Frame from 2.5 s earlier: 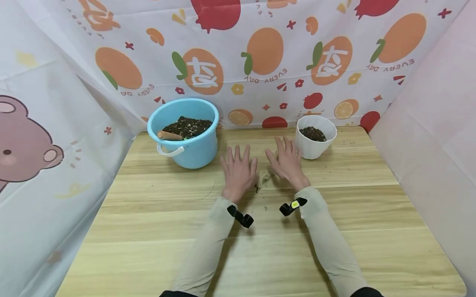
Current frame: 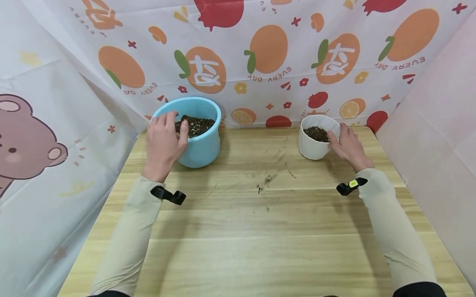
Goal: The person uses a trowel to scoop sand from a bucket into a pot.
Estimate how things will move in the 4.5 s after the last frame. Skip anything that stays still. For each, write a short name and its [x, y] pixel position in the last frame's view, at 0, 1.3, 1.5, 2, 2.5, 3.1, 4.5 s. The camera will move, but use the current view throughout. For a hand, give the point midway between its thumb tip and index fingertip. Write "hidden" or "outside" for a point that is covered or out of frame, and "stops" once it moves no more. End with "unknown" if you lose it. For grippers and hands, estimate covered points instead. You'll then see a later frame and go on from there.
green trowel with wooden handle: hidden [177, 136] [177, 136] [181, 132] [182, 131] [185, 133] [187, 134]
left hand: [168, 118] [151, 127] [152, 128] [156, 121] [159, 115] [164, 125] [163, 134]

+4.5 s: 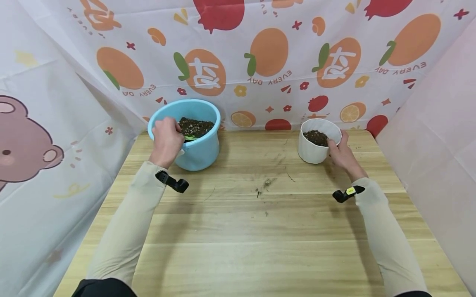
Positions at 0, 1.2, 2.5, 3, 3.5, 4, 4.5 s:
green trowel with wooden handle: [186, 137] [187, 136] [185, 131] [185, 131] [185, 130] [182, 128] [180, 126]
left hand: [161, 136] [170, 132] [163, 132] [164, 127] stops

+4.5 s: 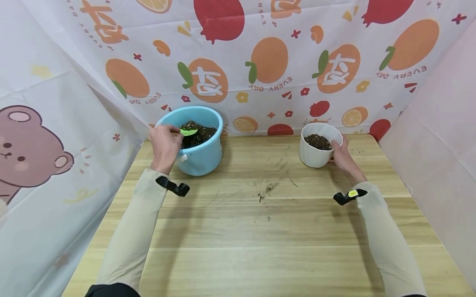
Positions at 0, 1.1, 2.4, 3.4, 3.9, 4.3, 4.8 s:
green trowel with wooden handle: [184, 132] [180, 128] [201, 118] [243, 118] [265, 121] [276, 124] [288, 130]
left hand: [167, 132] [164, 128] [186, 118] [232, 121] [253, 122] [263, 126] [274, 131]

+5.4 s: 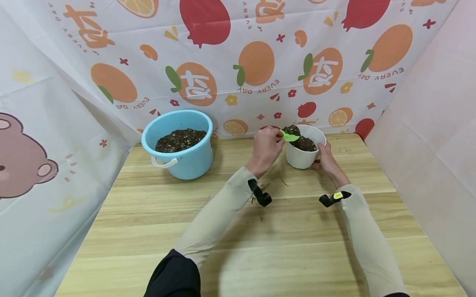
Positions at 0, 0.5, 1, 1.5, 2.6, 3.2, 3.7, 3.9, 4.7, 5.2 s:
green trowel with wooden handle: [286, 136] [291, 138] [293, 139] [294, 139] [298, 134] [299, 133] [297, 129] [290, 129] [268, 124] [252, 123]
left hand: [272, 137] [277, 139] [279, 139] [281, 138] [281, 132] [280, 131] [279, 128] [274, 127] [253, 124] [236, 124]

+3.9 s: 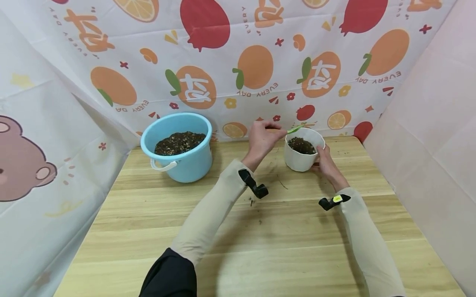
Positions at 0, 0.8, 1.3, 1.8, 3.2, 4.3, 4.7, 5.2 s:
green trowel with wooden handle: [289, 131] [267, 126] [251, 126] [222, 126] [175, 133] [179, 142] [180, 145] [181, 148]
left hand: [273, 129] [252, 126] [236, 127] [206, 127] [160, 136] [162, 142] [163, 145] [163, 147]

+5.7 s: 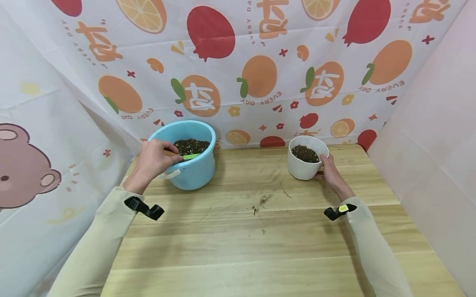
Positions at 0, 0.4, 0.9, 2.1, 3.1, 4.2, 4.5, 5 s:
green trowel with wooden handle: [186, 157] [183, 158] [185, 158] [194, 154] [195, 153] [196, 149] stops
left hand: [167, 156] [163, 157] [166, 156] [178, 151] [179, 149] [176, 149] [176, 149] [170, 146]

